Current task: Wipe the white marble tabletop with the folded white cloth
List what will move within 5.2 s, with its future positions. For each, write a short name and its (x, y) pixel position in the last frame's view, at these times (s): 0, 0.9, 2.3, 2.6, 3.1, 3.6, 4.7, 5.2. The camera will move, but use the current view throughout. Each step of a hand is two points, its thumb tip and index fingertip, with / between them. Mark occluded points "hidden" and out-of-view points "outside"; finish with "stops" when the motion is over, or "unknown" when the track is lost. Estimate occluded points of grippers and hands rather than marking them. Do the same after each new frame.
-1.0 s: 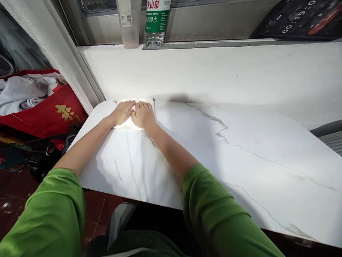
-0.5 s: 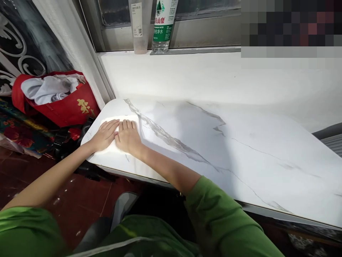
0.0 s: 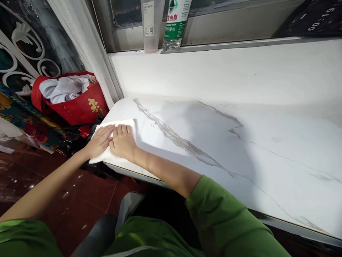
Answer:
folded white cloth: (114, 141) (133, 106) (165, 110) (167, 107) (181, 136) (197, 163) (204, 128) (277, 184)
left hand: (111, 137)/(115, 128) (132, 103)/(136, 99) (163, 108)/(165, 102) (165, 105)/(168, 100) (180, 133)/(182, 123) (197, 157)/(200, 145) (204, 124)/(206, 116) (287, 183)/(284, 162)
right hand: (111, 139)/(116, 127) (133, 103)/(135, 100) (166, 110)/(165, 104) (168, 107)/(167, 102) (184, 135)/(181, 125) (202, 160)/(196, 145) (209, 126)/(205, 116) (295, 183)/(278, 162)

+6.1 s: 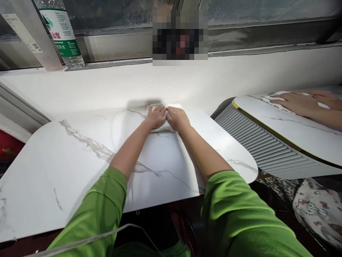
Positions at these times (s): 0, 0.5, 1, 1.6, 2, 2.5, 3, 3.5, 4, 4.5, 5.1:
folded white cloth: (165, 117) (158, 153) (147, 155) (141, 120) (139, 140) (129, 179) (119, 129) (118, 134) (88, 184) (68, 176) (86, 135)
left hand: (166, 114)/(166, 109) (156, 151)/(158, 139) (145, 150)/(145, 138) (139, 117)/(139, 111) (137, 138)/(137, 128) (126, 177)/(128, 159) (116, 128)/(119, 120) (114, 133)/(117, 124) (83, 182)/(88, 163) (64, 175)/(71, 159) (83, 132)/(88, 125)
right hand: (168, 114)/(165, 111) (160, 151)/(157, 138) (150, 148)/(144, 138) (142, 116)/(139, 111) (141, 137)/(138, 128) (130, 175)/(127, 159) (120, 127)/(118, 123) (119, 131)/(117, 125) (86, 182)/(87, 164) (66, 174)/(68, 161) (86, 131)/(86, 126)

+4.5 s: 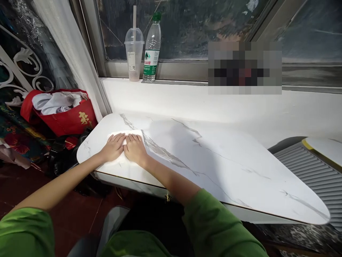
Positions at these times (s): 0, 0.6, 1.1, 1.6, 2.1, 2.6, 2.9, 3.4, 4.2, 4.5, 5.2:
folded white cloth: (124, 147) (137, 125) (121, 138) (97, 150) (126, 129) (139, 133) (151, 153) (162, 143) (167, 141) (174, 171) (178, 131)
left hand: (123, 145)/(127, 137) (137, 123)/(140, 119) (119, 137)/(125, 130) (97, 147)/(102, 139) (125, 127)/(127, 122) (136, 131)/(139, 126) (150, 152)/(149, 142) (161, 141)/(162, 133) (167, 138)/(167, 131) (177, 168)/(175, 156) (177, 129)/(179, 123)
right hand: (126, 144)/(126, 137) (139, 122)/(138, 119) (121, 137)/(124, 130) (96, 147)/(101, 138) (127, 127)/(127, 124) (139, 131)/(137, 128) (153, 151)/(149, 143) (165, 140)/(160, 135) (170, 138)/(166, 132) (179, 168)/(172, 155) (181, 129)/(176, 125)

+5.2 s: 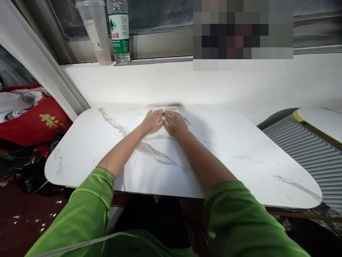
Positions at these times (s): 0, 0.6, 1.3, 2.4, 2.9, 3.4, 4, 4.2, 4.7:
folded white cloth: (163, 122) (178, 151) (207, 138) (180, 161) (167, 131) (166, 117) (146, 152) (143, 149) (148, 116)
left hand: (162, 120)/(163, 112) (181, 147)/(179, 134) (210, 133)/(208, 123) (181, 157)/(184, 144) (166, 127)/(167, 118) (164, 115)/(165, 108) (147, 150)/(147, 138) (143, 147)/(144, 135) (145, 114)/(149, 108)
right hand: (166, 119)/(161, 115) (184, 146)/(177, 135) (212, 132)/(203, 124) (186, 157)/(180, 142) (170, 126)/(165, 120) (168, 113)/(165, 110) (152, 150)/(146, 139) (147, 145)/(143, 136) (149, 114)/(148, 110)

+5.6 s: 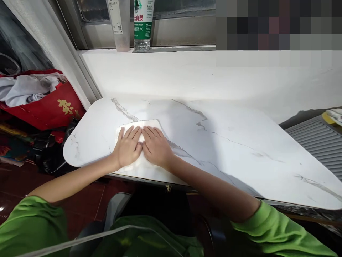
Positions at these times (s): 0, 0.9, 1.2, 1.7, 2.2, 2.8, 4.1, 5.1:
folded white cloth: (141, 145) (130, 110) (128, 120) (110, 140) (105, 118) (104, 122) (132, 108) (158, 136)
left hand: (139, 142)/(142, 130) (128, 107)/(131, 101) (126, 119)/(129, 111) (108, 137)/(110, 129) (103, 116)/(105, 109) (103, 121)/(104, 113) (130, 104)/(133, 99) (156, 132)/(160, 123)
right hand: (144, 141)/(141, 130) (133, 106)/(130, 103) (130, 118)/(128, 112) (112, 137)/(109, 130) (107, 114)/(105, 111) (105, 120)/(105, 114) (135, 104)/(132, 102) (163, 132)/(157, 124)

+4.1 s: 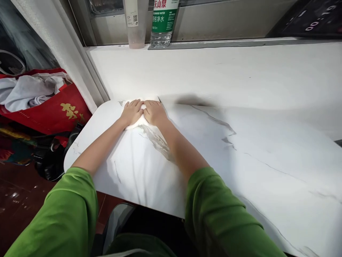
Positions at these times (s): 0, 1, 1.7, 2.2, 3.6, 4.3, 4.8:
folded white cloth: (143, 113) (173, 152) (180, 114) (201, 160) (235, 133) (207, 164) (204, 119)
left hand: (141, 109)/(144, 103) (172, 147)/(177, 135) (179, 111)/(182, 103) (206, 156)/(202, 139) (242, 130)/(239, 119) (213, 158)/(212, 142) (205, 114)/(206, 106)
right hand: (147, 109)/(143, 105) (180, 147)/(173, 136) (187, 112)/(179, 107) (210, 155)/(198, 142) (245, 130)/(237, 119) (218, 160)/(209, 143) (209, 114)/(203, 108)

